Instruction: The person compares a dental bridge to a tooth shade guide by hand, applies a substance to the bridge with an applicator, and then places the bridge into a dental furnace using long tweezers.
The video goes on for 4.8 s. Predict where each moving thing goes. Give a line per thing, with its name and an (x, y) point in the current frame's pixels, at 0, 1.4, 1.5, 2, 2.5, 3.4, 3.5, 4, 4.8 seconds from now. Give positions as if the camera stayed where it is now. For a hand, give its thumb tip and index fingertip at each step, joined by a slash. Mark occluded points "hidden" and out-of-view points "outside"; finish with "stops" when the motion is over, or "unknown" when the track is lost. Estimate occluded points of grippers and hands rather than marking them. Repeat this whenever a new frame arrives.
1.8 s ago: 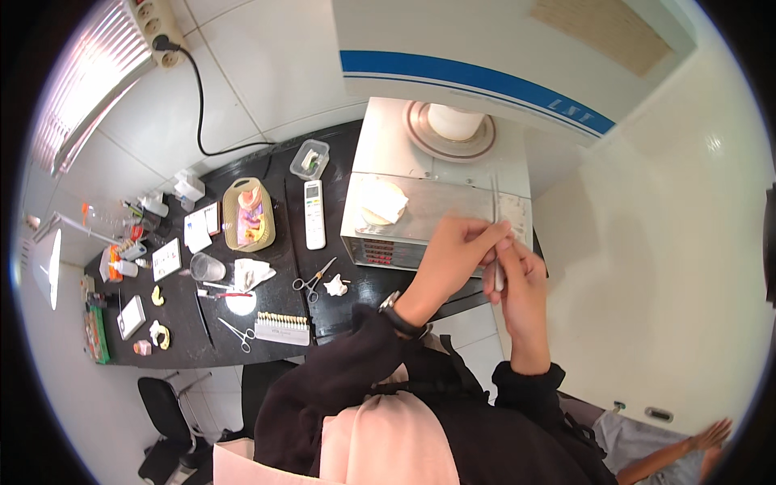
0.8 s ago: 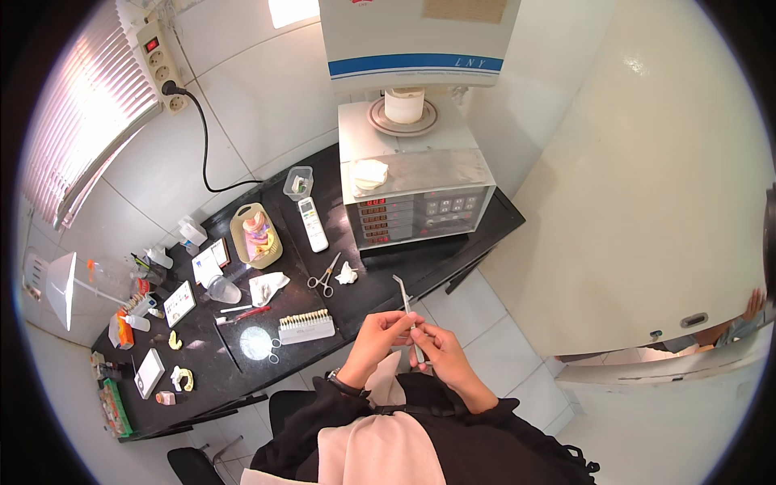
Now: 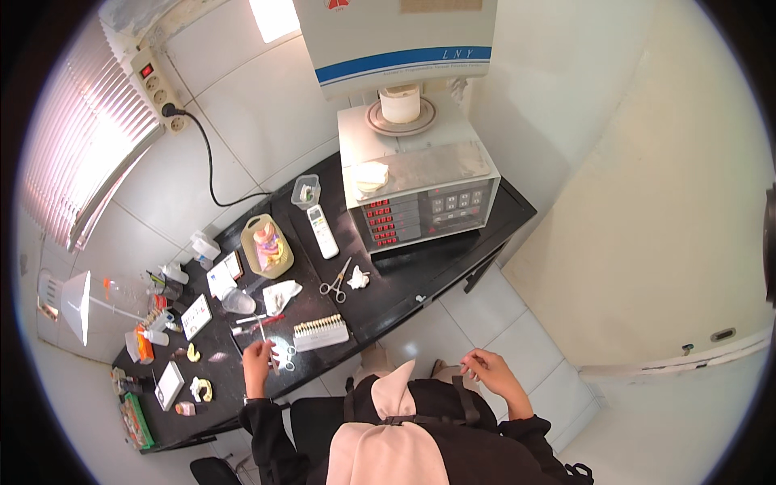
long metal tweezers: (263, 337) (261, 316) (262, 316) (258, 331) stops
left hand: (269, 341)/(274, 348) (261, 325)/(255, 323) (260, 326)/(254, 323) (314, 392)/(314, 386) (357, 387)/(362, 377) (329, 385)/(327, 382) (330, 380)/(328, 378) (336, 375)/(333, 374) (326, 406)/(320, 403)
right hand: (467, 359)/(464, 364) (398, 375)/(399, 375) (399, 377)/(400, 376) (431, 377)/(438, 367) (424, 376)/(435, 359) (379, 387)/(388, 389) (381, 381)/(389, 383) (390, 375)/(397, 377) (381, 379)/(380, 376)

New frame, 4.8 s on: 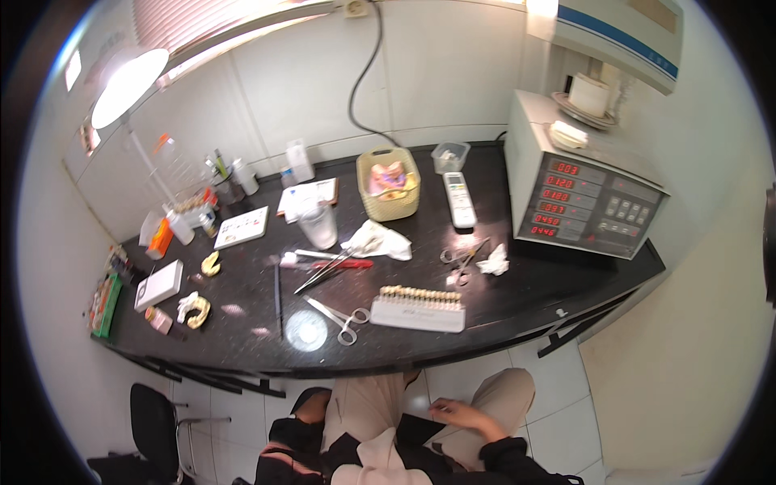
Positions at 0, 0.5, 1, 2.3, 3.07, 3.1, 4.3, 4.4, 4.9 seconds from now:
VITA tooth shade guide: (418, 310) (418, 310) (418, 310) (418, 310) (418, 310) (418, 310) (441, 303) (451, 302) (350, 312)
small white tissue wad: hidden (372, 236) (372, 236) (380, 228) (397, 230) (398, 230) (494, 300) (508, 303) (404, 349)
left hand: (338, 415)/(330, 408) (304, 434)/(312, 425) (295, 393)/(301, 381) (269, 339)/(277, 347) (273, 341)/(279, 348) (274, 340)/(279, 347) (366, 398)/(369, 398) (364, 388)/(362, 383) (361, 351)/(354, 331)
right hand: (433, 412)/(431, 409) (473, 397)/(478, 362) (458, 341)/(463, 287) (397, 238)/(398, 228) (413, 238)/(406, 222) (414, 236)/(407, 219) (465, 310)/(491, 301) (483, 308)/(504, 302) (390, 341)/(419, 349)

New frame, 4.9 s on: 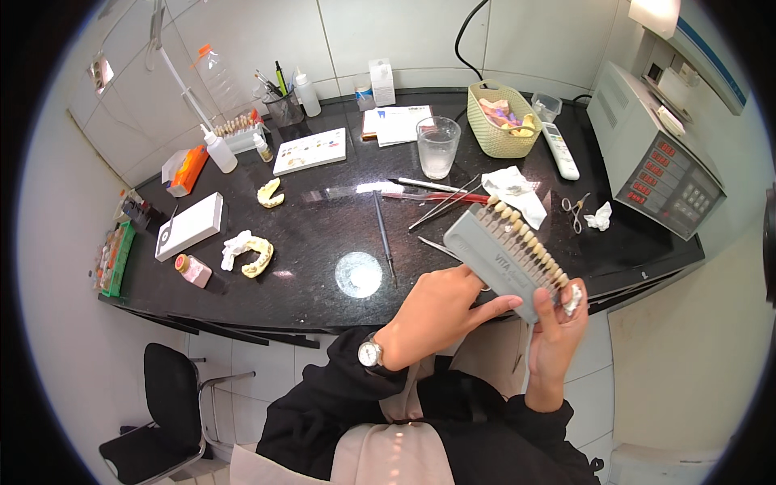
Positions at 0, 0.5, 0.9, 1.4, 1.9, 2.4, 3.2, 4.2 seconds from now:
VITA tooth shade guide: (504, 258) (455, 288) (419, 308) (425, 306) (415, 307) (412, 304) (413, 306) (420, 317)
small white tissue wad: (572, 299) (518, 296) (478, 307) (495, 299) (539, 307) (513, 336) (506, 328) (495, 332)
right hand: (543, 291)/(565, 300) (531, 292)/(507, 289) (476, 318)/(472, 295) (494, 312)/(492, 283) (534, 311)/(533, 303) (479, 325)/(487, 301) (468, 318)/(477, 294) (460, 323)/(469, 301)

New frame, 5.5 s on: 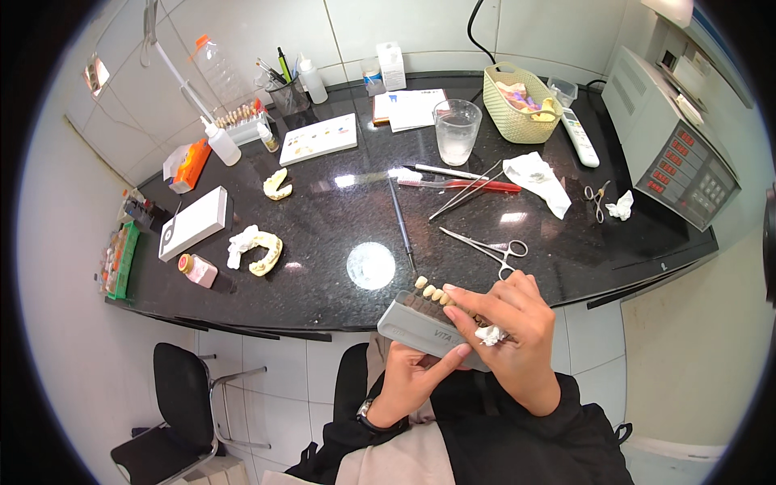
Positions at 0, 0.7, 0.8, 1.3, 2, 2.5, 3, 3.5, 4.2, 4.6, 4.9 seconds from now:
VITA tooth shade guide: hidden (437, 327) (437, 328) (435, 324) (437, 328) (436, 327) (436, 328) (449, 329) (454, 332) (451, 335) (447, 338)
small white tissue wad: (490, 335) (473, 298) (475, 292) (462, 299) (502, 295) (473, 320) (476, 325) (533, 306) (515, 316) (501, 306) (468, 317)
right hand: (452, 315)/(455, 287) (422, 302)/(425, 280) (425, 298)/(428, 269) (456, 304)/(459, 290) (501, 303)/(504, 278) (494, 333)/(484, 307) (499, 347)/(486, 324) (543, 333)/(541, 312) (535, 339)/(530, 318) (520, 328)/(515, 304) (493, 333)/(478, 311)

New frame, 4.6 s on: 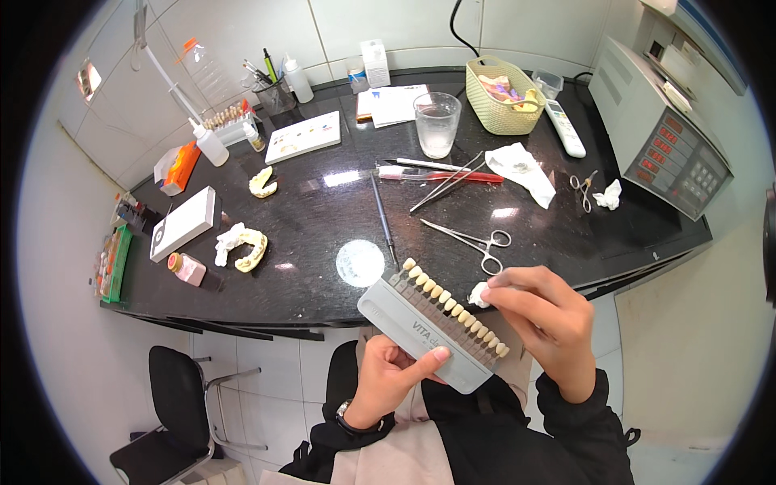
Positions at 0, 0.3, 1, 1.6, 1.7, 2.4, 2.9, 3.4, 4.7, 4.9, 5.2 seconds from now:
VITA tooth shade guide: (433, 327) (429, 330) (435, 345) (451, 353) (450, 352) (435, 330) (425, 319) (412, 320) (410, 314) (414, 315) (432, 316)
small white tissue wad: (480, 295) (446, 306) (453, 310) (449, 279) (451, 301) (505, 315) (502, 330) (512, 322) (476, 321) (488, 297) (489, 308)
left hand: (444, 352)/(443, 335) (441, 357)/(442, 339) (446, 368)/(447, 349) (459, 378)/(461, 362) (457, 377)/(459, 362) (447, 352)/(447, 336) (436, 339)/(436, 323) (421, 338)/(419, 320) (420, 330)/(421, 317) (424, 331)/(425, 318) (445, 336)/(445, 320)
right hand: (503, 318)/(494, 293) (474, 323)/(456, 300) (459, 327)/(440, 312) (472, 295)/(463, 272) (475, 322)/(463, 300) (513, 326)/(518, 311) (519, 341)/(515, 322) (526, 322)/(518, 314) (488, 327)/(493, 313) (497, 309)/(504, 294) (500, 314)/(507, 300)

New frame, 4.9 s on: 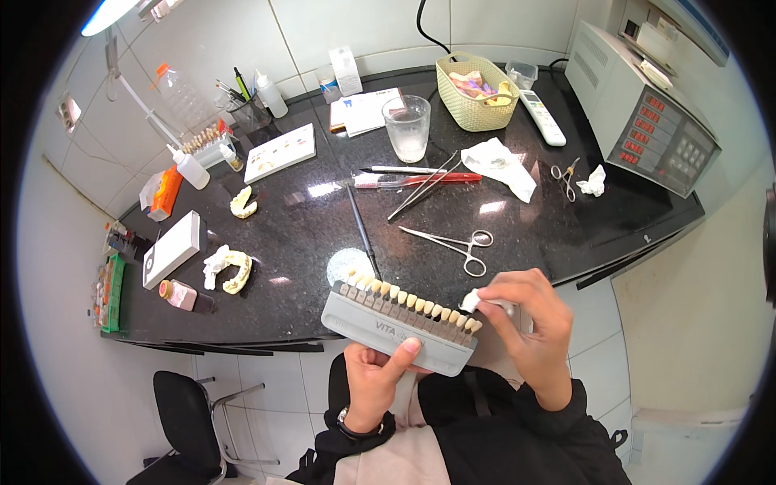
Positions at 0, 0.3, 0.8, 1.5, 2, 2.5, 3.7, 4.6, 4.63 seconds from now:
VITA tooth shade guide: (400, 324) (419, 323) (456, 331) (459, 344) (459, 342) (462, 339) (479, 346) (487, 352) (487, 353)
small white tissue wad: (472, 301) (474, 312) (512, 338) (541, 339) (535, 342) (531, 339) (523, 362) (532, 336) (541, 329)
left hand: (411, 340)/(412, 325) (432, 342)/(433, 325) (469, 355)/(468, 336) (469, 367)/(466, 345) (472, 366)/(468, 343) (472, 362)/(470, 341) (489, 373)/(489, 347) (494, 378)/(496, 357) (495, 378)/(496, 358)
right hand: (482, 312)/(487, 297) (486, 317)/(491, 303) (522, 345)/(529, 333) (544, 348)/(559, 336) (538, 349)/(551, 335) (535, 348)/(547, 335) (531, 367)/(540, 358) (541, 347)/(550, 334) (547, 343)/(557, 331)

